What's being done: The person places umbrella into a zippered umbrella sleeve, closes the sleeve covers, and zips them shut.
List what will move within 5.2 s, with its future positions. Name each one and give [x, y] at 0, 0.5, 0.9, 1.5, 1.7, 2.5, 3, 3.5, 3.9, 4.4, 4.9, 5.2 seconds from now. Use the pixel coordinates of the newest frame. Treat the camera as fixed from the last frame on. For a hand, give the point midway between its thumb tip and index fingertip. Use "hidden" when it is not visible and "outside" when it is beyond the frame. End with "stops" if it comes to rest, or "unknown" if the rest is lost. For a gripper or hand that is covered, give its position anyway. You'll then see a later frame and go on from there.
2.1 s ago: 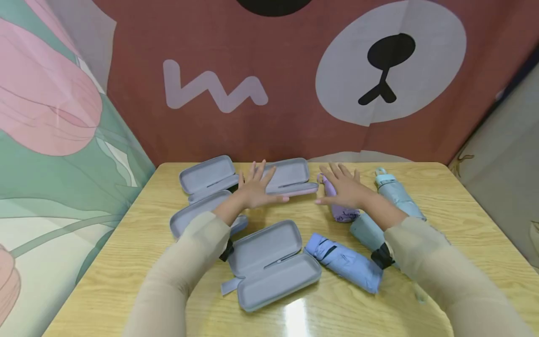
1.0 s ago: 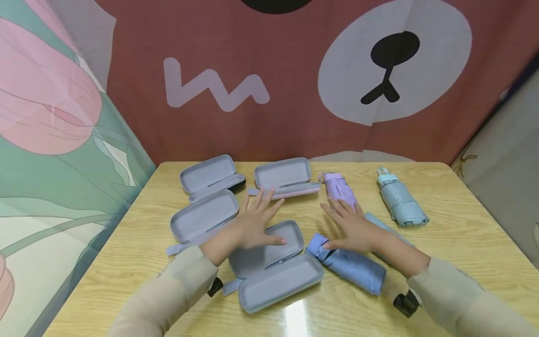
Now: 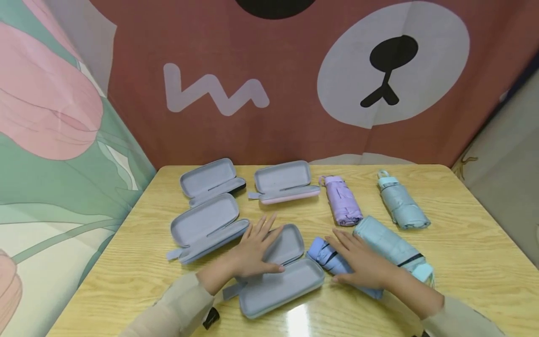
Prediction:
mint green zippered case with grey lining: [275, 271] [275, 271] [275, 271] [275, 271] [275, 271] [275, 268] [274, 263] [278, 253] [281, 250] [284, 248] stops
periwinkle blue folded umbrella: [346, 268] [346, 268] [346, 268] [346, 268] [346, 268] [346, 266] [347, 263] [349, 256] [344, 257] [339, 258] [334, 259] [331, 256]
right hand: [331, 257] [335, 264] [339, 266] [343, 266] [343, 267] [347, 266] [350, 265] [354, 259] [351, 261] [345, 262] [339, 264] [337, 260]

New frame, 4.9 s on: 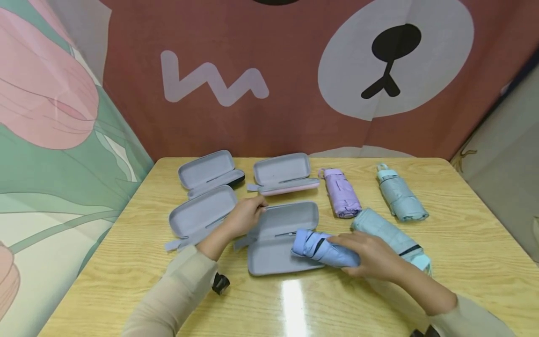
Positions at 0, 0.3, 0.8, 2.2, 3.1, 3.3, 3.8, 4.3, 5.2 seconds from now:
periwinkle blue folded umbrella: [333, 251] [330, 248] [319, 247] [294, 248] [291, 248] stops
right hand: [338, 256] [335, 252] [325, 251] [301, 253] [297, 253] [297, 252] [299, 252] [302, 251] [325, 224]

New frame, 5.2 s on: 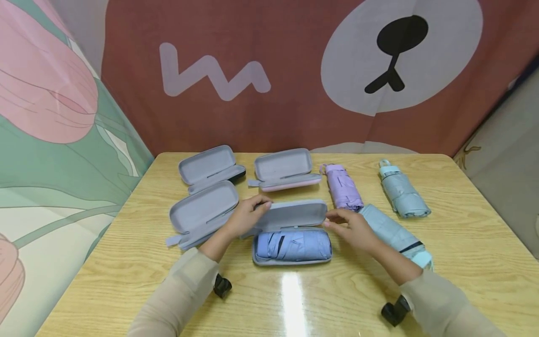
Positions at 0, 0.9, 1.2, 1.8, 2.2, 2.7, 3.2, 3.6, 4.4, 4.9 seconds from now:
mint green zippered case with grey lining: [291, 233] [292, 237] [292, 237] [293, 240] [293, 242] [294, 244] stops
left hand: [274, 203] [275, 215] [276, 222] [281, 235] [284, 237] [287, 241] [286, 243] stops
right hand: [327, 221] [329, 209] [324, 212] [318, 222] [317, 225] [316, 228] [305, 224] [298, 224] [297, 228] [300, 231]

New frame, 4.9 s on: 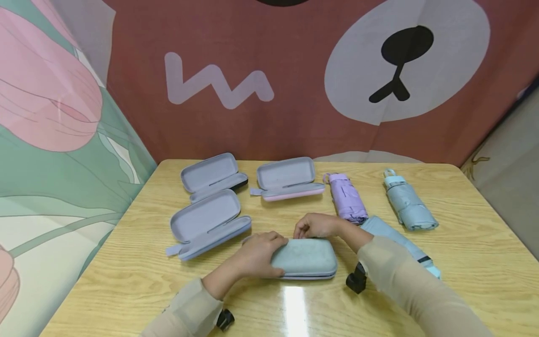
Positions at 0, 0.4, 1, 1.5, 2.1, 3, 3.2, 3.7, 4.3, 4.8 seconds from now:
mint green zippered case with grey lining: [296, 257] [297, 258] [296, 258] [296, 257] [293, 252] [289, 242] stops
left hand: [289, 256] [290, 257] [289, 256] [288, 255] [287, 251] [284, 241] [284, 239] [285, 239] [285, 246] [287, 254]
right hand: [303, 242] [303, 240] [304, 240] [312, 239] [320, 232] [330, 231] [333, 235] [330, 244] [328, 233] [320, 225]

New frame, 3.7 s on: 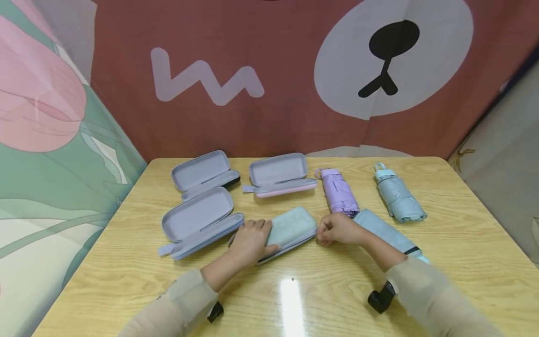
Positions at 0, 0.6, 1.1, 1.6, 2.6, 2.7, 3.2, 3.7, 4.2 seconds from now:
left hand: [278, 235] [278, 242] [280, 250] [283, 253] [289, 251] [289, 251] [287, 252] [290, 251] [289, 244]
right hand: [323, 238] [320, 228] [313, 220] [312, 224] [307, 240] [308, 240] [311, 234] [307, 226] [309, 228]

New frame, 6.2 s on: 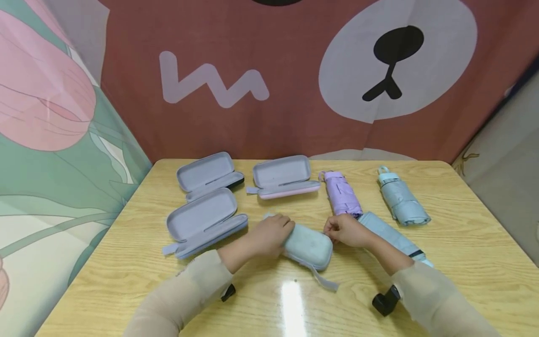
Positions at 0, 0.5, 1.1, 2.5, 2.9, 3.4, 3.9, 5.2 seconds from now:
mint green zippered case with grey lining: [297, 242] [289, 247] [286, 249] [281, 264] stops
left hand: [294, 239] [286, 246] [286, 249] [281, 266] [281, 255] [282, 225] [275, 200] [263, 171]
right hand: [329, 236] [333, 243] [332, 264] [323, 294] [327, 282] [330, 235] [335, 213] [339, 195]

